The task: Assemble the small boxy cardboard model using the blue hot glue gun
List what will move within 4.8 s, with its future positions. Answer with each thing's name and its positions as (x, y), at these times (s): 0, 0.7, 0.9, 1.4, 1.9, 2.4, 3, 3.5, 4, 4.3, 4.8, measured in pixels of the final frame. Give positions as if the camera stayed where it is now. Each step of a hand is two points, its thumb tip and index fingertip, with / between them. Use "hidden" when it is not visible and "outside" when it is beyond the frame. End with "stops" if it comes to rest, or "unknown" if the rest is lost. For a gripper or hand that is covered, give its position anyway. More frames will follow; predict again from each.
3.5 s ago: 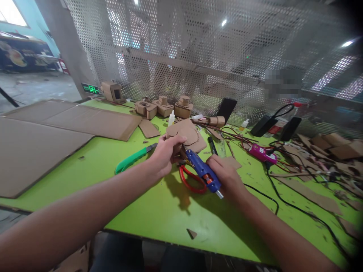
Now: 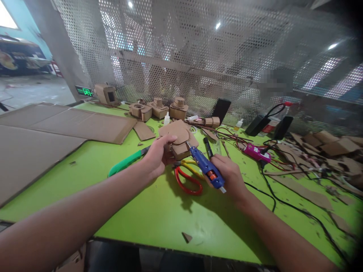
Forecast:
small boxy cardboard model: (179, 139) (179, 143) (179, 145) (181, 146) stops
blue hot glue gun: (207, 167) (214, 163) (213, 166) (212, 167) (213, 167) (213, 166) (214, 165) (215, 163) (216, 163) (217, 162) (222, 157)
left hand: (177, 139)/(175, 138) (177, 140)/(178, 143) (179, 143)/(178, 143) (181, 144)/(179, 145) (181, 144)/(178, 145) (180, 143)/(178, 144) (180, 143)/(178, 144) (178, 142)/(178, 143) (178, 142)/(178, 143) (179, 141)/(177, 142) (179, 142)/(176, 139)
right hand: (207, 169)/(211, 174) (206, 168)/(206, 162) (206, 172)/(205, 164) (206, 173)/(205, 167) (206, 172)/(208, 170) (206, 170)/(209, 169) (208, 169)/(212, 169) (207, 169)/(215, 168) (208, 168)/(218, 169) (209, 167)/(219, 168) (213, 161)/(222, 165)

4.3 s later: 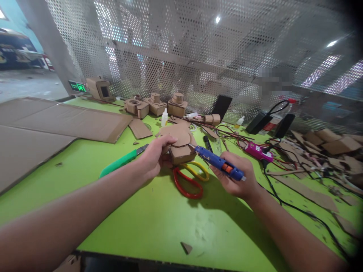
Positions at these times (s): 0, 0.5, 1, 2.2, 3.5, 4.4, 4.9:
blue hot glue gun: (219, 163) (227, 158) (232, 167) (227, 167) (226, 169) (228, 165) (226, 165)
left hand: (177, 140)/(176, 141) (177, 141)/(174, 138) (172, 142)/(175, 136) (174, 143)/(174, 134) (174, 143)/(174, 134) (174, 144)/(174, 135) (172, 139)/(170, 133)
right hand: (211, 168)/(221, 170) (215, 162)/(225, 167) (216, 172)/(219, 165) (218, 173)/(222, 170) (218, 175)/(222, 173) (218, 172)/(224, 170) (215, 170)/(215, 160)

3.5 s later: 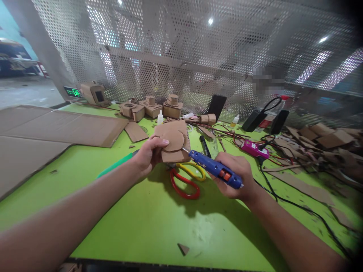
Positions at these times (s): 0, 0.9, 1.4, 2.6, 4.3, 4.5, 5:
small boxy cardboard model: (173, 141) (174, 143) (171, 139) (173, 140) (185, 148) (184, 149) (181, 150)
blue hot glue gun: (216, 168) (218, 165) (215, 164) (249, 170) (252, 174) stops
left hand: (168, 145)/(169, 136) (169, 145)/(169, 137) (166, 141)/(165, 135) (172, 144)/(162, 130) (186, 156)/(174, 134) (184, 156)/(173, 135) unknown
right hand: (213, 174)/(216, 172) (213, 171)/(219, 170) (211, 170)/(209, 159) (261, 184)/(250, 171) (185, 154)/(199, 128) (186, 153)/(193, 130) (183, 152)/(184, 140)

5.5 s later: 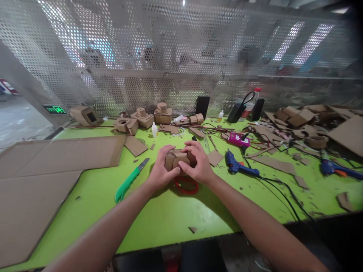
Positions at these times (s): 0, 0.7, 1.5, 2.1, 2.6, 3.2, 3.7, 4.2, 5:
right hand: (181, 163)/(182, 153) (181, 167)/(182, 154) (180, 160)/(181, 151) (179, 161)/(180, 151) (179, 162)/(180, 153) (178, 165)/(179, 155) (179, 166)/(179, 155) (180, 166)/(180, 155) (179, 164)/(191, 138)

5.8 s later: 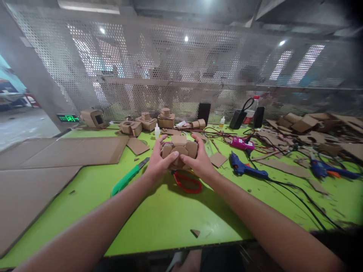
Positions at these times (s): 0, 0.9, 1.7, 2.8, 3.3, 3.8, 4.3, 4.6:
left hand: (178, 152)/(167, 136) (179, 159)/(173, 134) (187, 165)/(179, 137) (179, 158)/(174, 142) (178, 168)/(171, 137) (178, 164)/(168, 136) (180, 160)/(166, 138) (179, 160)/(166, 138)
right hand: (180, 157)/(191, 136) (192, 147)/(195, 134) (194, 147)/(192, 135) (196, 146)/(193, 133) unknown

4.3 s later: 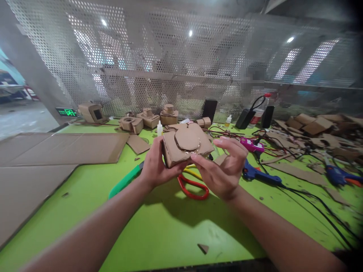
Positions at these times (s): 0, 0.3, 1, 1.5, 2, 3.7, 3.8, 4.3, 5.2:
small boxy cardboard model: (187, 144) (186, 143) (184, 142) (182, 144) (184, 145) (194, 149) (193, 156) (192, 160) (167, 142)
blue hot glue gun: (255, 174) (255, 174) (255, 174) (255, 174) (255, 174) (228, 136) (227, 137) (222, 139) (191, 159)
left hand: (186, 163)/(172, 138) (185, 163)/(171, 137) (182, 160)/(168, 137) (179, 159)/(174, 139) (180, 160)/(172, 139) (183, 149)/(184, 147) (186, 153)/(184, 146) (188, 154)/(192, 155) (162, 142)/(168, 139)
right hand: (196, 157)/(191, 158) (201, 156)/(195, 161) (205, 157)/(205, 162) (207, 151)/(203, 155) (221, 133)/(220, 138) (212, 133)/(212, 136) (210, 135)/(211, 137) (207, 137)/(205, 140) (190, 166)/(189, 158)

